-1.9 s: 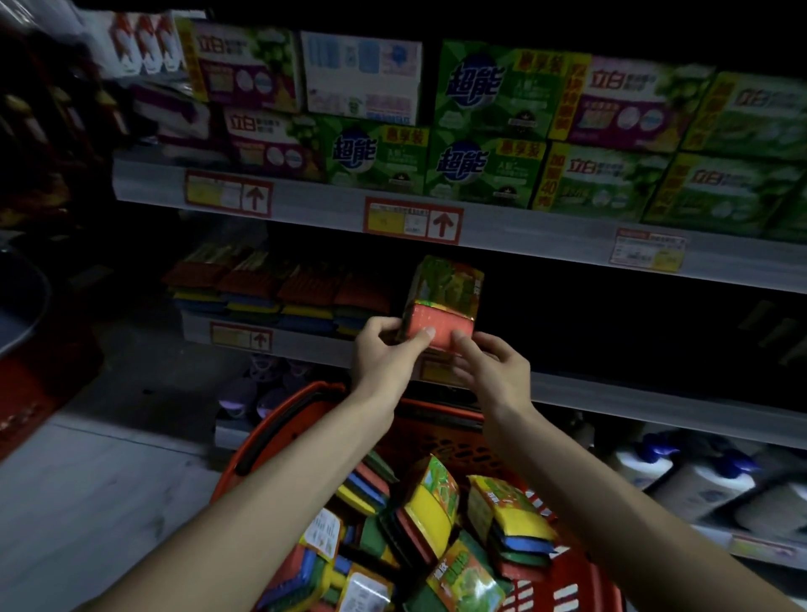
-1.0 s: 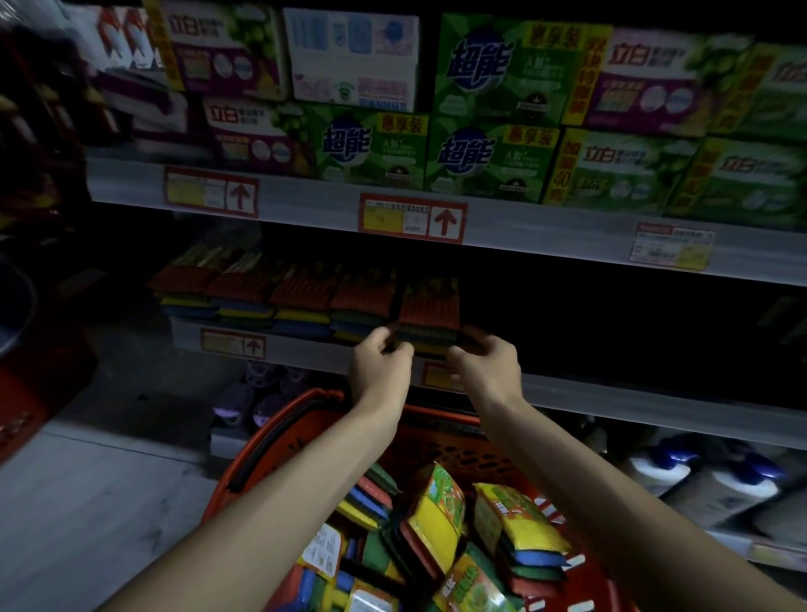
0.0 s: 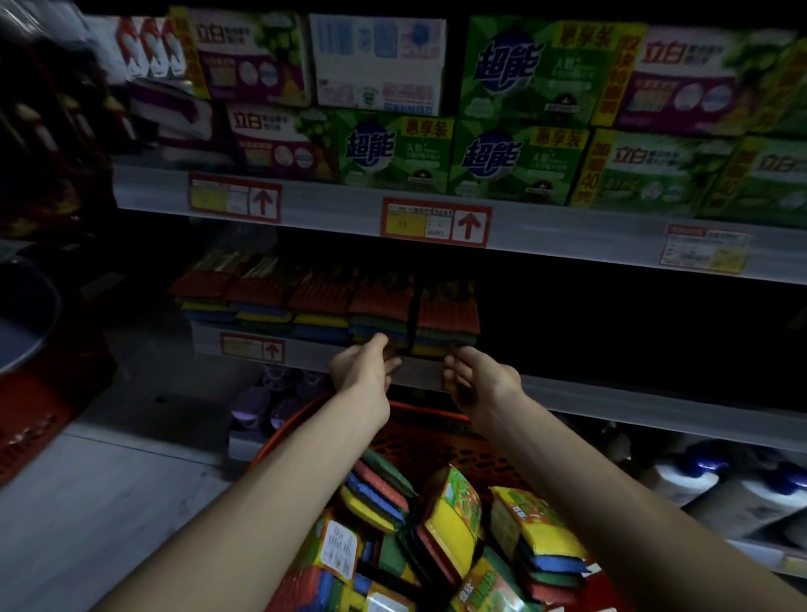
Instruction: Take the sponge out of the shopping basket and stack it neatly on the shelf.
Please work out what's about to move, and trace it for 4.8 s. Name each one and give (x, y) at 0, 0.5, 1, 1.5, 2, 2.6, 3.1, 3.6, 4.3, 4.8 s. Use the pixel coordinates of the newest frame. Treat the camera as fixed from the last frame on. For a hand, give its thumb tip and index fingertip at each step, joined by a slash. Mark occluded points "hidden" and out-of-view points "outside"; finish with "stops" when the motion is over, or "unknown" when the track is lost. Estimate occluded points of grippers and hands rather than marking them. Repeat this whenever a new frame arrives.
yellow-topped sponge pack: (377, 492) (377, 492) (377, 492) (377, 492) (377, 492) (377, 492) (377, 492) (435, 499) (468, 464) (491, 451)
yellow-topped sponge pack: (536, 540) (536, 540) (536, 540) (536, 540) (536, 540) (536, 540) (536, 540) (568, 534) (574, 448) (604, 458)
left hand: (381, 339)/(382, 342) (383, 338)/(380, 342) (382, 336)/(376, 339) (382, 339)/(379, 339) (398, 403)/(408, 408) (342, 566)/(333, 496) (405, 560)/(444, 481) (452, 523)/(427, 444) (478, 465)/(434, 445) (492, 467)/(465, 443)
right hand: (458, 350)/(455, 359) (447, 347)/(443, 355) (444, 345)/(447, 352) (443, 351)/(437, 360) (481, 437)/(477, 440) (543, 602)/(558, 506) (603, 603)/(573, 508) (575, 599)/(583, 493) (603, 467)/(613, 436) (604, 499)/(618, 404)

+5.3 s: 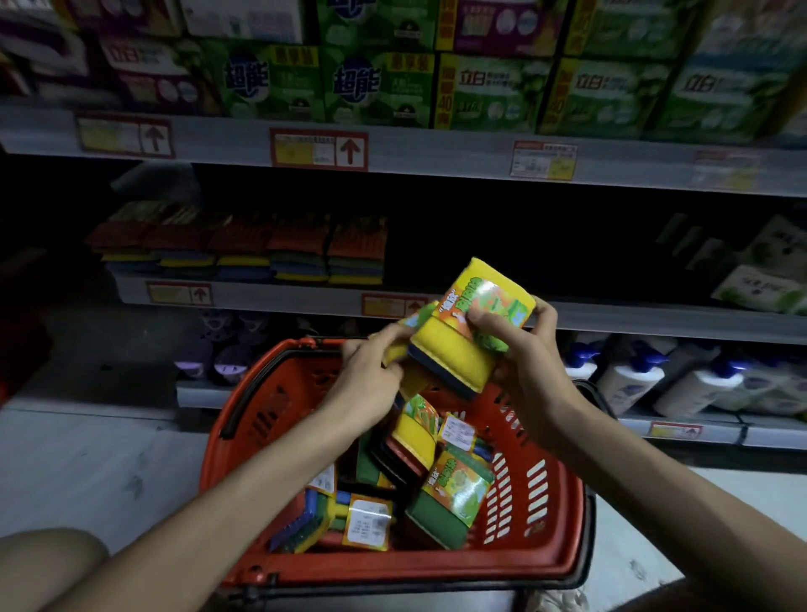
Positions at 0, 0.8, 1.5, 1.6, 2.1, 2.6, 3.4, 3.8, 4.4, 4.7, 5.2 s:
yellow-topped sponge pack: (410, 350) (426, 407) (429, 414) (430, 414) (432, 429) (431, 416) (436, 384) (423, 314) (429, 287) (436, 291) (429, 256)
yellow-topped sponge pack: (472, 326) (471, 340) (471, 342) (471, 342) (476, 350) (472, 342) (470, 302) (543, 305) (498, 344) (511, 358) (483, 384)
left hand: (399, 352)/(419, 321) (462, 352)/(461, 369) (463, 353)/(463, 366) (466, 353)/(463, 366) (465, 363)/(458, 382) (465, 351)/(460, 363) (462, 312)/(462, 324) (410, 315)/(408, 272) (424, 298)/(400, 294) (426, 293)/(408, 291) (420, 270)/(397, 267)
right hand: (472, 319)/(506, 298) (464, 316)/(471, 316) (469, 309)/(473, 312) (468, 308)/(472, 313) (478, 304)/(481, 308) (470, 313)/(478, 310) (489, 315)/(495, 299) (551, 289)/(538, 300) (502, 316)/(514, 295) (491, 326)/(513, 308) (456, 332)/(458, 281)

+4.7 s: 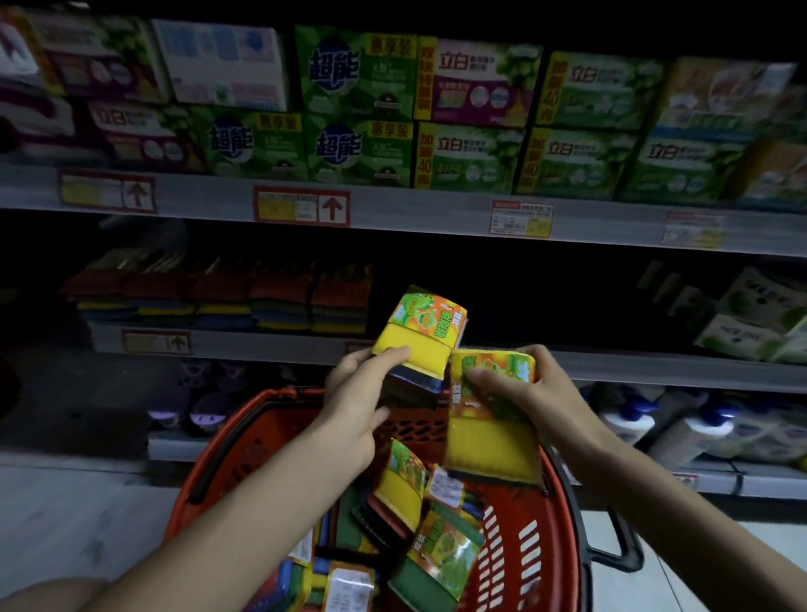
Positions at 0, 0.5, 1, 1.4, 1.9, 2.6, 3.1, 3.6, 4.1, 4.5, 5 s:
yellow-topped sponge pack: (420, 341) (412, 305) (423, 290) (411, 295) (400, 293) (398, 294) (395, 301) stops
yellow-topped sponge pack: (494, 416) (466, 446) (442, 413) (441, 400) (431, 382) (429, 388) (430, 390) (468, 436) (498, 525) (553, 523) (537, 551)
red shopping basket: (381, 527) (381, 527) (381, 527) (381, 527) (381, 527) (381, 527) (381, 527) (381, 527) (381, 527) (442, 522) (448, 505)
left hand: (407, 347)/(389, 343) (401, 323)/(379, 319) (399, 312)/(386, 300) (392, 329)/(370, 310) (381, 329)/(383, 322) (373, 324)/(373, 324) (366, 326)/(369, 325) (342, 380)/(350, 369) (272, 525)/(277, 503) (304, 529)/(304, 508) (342, 534)/(355, 502)
right hand: (473, 385)/(495, 363) (436, 392)/(439, 335) (413, 371)/(441, 308) (410, 357)/(439, 309) (404, 336)/(417, 312) (400, 346)/(420, 326) (400, 349)/(420, 322) (441, 391)/(460, 355) (474, 477)/(489, 457) (528, 476)/(548, 479) (516, 505)/(538, 499)

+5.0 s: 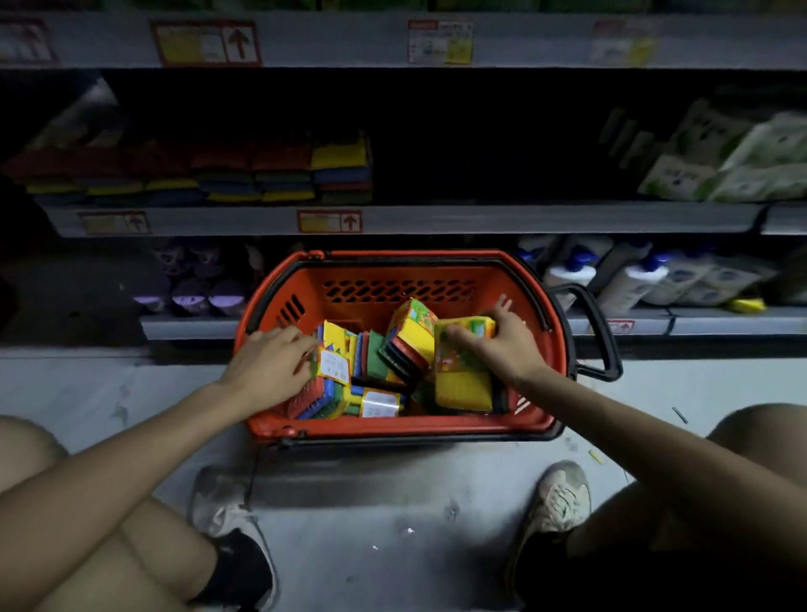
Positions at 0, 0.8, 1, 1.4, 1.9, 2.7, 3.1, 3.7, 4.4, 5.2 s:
yellow-topped sponge pack: (465, 365) (487, 362) (495, 361) (486, 369) (420, 288) (419, 210) (421, 176) (429, 145) (409, 158) (399, 165)
red shopping basket: (403, 347) (413, 359) stops
left hand: (307, 365)/(318, 345) (303, 354)/(309, 323) (307, 344)/(308, 321) (341, 337)/(335, 318) (389, 241)/(398, 248) (427, 191)/(402, 198) (403, 170)/(400, 163) (410, 152)/(394, 161) (386, 199)/(383, 181) (350, 191)/(352, 192)
right hand: (447, 330)/(471, 329) (469, 326)/(492, 324) (476, 325)/(502, 324) (464, 343)/(484, 325) (401, 246)/(421, 218) (424, 149)/(454, 165) (422, 186)/(438, 177) (430, 180)/(441, 165) (425, 159)/(436, 156) (408, 190)/(405, 196)

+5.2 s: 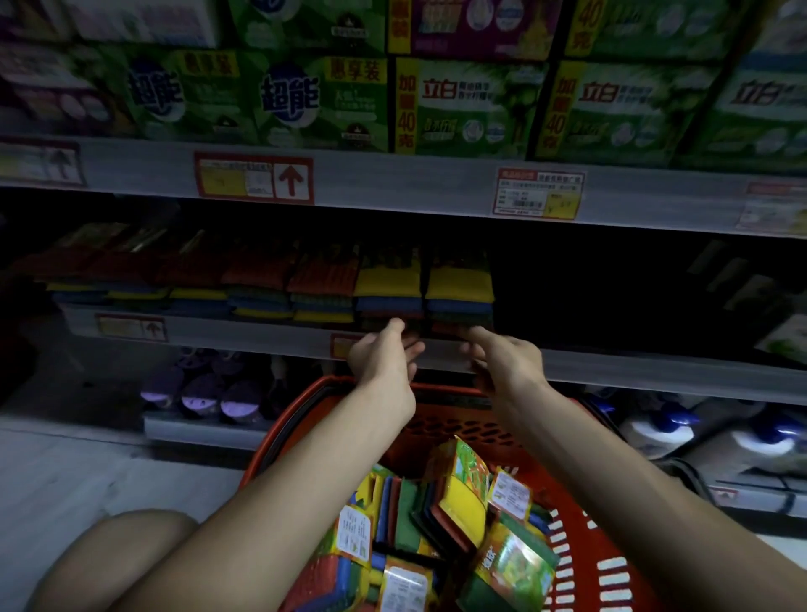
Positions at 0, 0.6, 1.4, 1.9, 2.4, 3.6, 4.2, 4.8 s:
green-topped sponge pack: (509, 568) (509, 568) (509, 568) (509, 568) (509, 568) (494, 586) (496, 596) (500, 606)
left hand: (396, 326)/(400, 328) (387, 323)/(387, 328) (380, 321)/(370, 323) (402, 351)/(405, 356) (388, 447)/(392, 456) (420, 553)/(402, 466) (405, 550)/(411, 497) (421, 537)/(414, 490)
right hand: (467, 331)/(463, 340) (479, 334)/(472, 337) (466, 331)/(465, 342) (468, 370)/(467, 382) (492, 499)/(493, 493) (498, 597)/(514, 518) outside/(509, 542) outside/(502, 534)

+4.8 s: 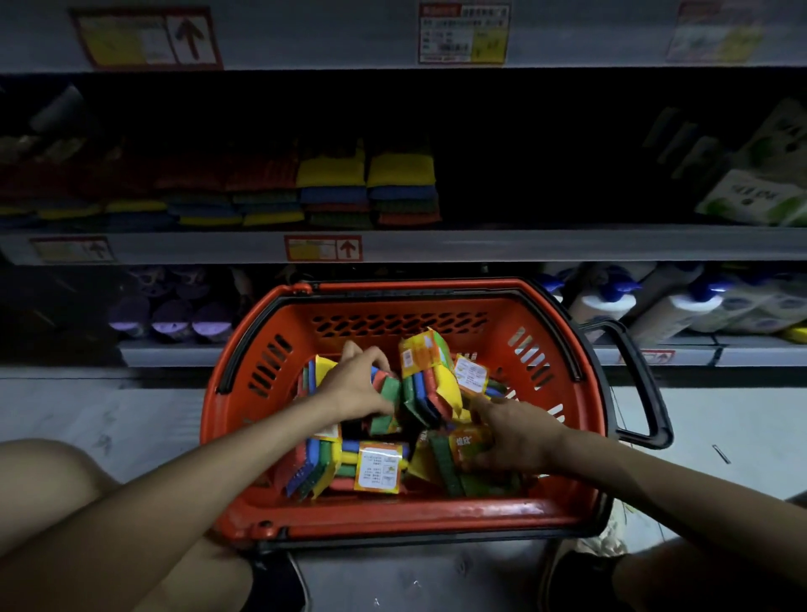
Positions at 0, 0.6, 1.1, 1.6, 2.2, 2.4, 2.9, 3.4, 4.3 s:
green-topped sponge pack: (378, 399) (351, 315) (384, 263) (423, 241) (453, 270) (462, 270) (457, 296) (457, 288) (505, 275)
green-topped sponge pack: (468, 459) (487, 403) (494, 331) (473, 353) (510, 337) (505, 354) (498, 377) (513, 359) (555, 345)
left hand: (393, 411)/(384, 374) (346, 304)/(350, 282) (367, 251)/(356, 233) (402, 238)/(385, 220) (429, 273)/(414, 262) (471, 299)/(429, 270) (462, 301)/(428, 300) (460, 276)/(429, 291) (511, 289)/(466, 278)
right hand: (465, 460)/(464, 400) (480, 401)/(463, 335) (488, 318)/(495, 274) (469, 344)/(462, 306) (508, 296)/(549, 231) (499, 317)/(531, 235) (489, 321)/(516, 258) (558, 270)/(539, 257) (584, 290)/(584, 300)

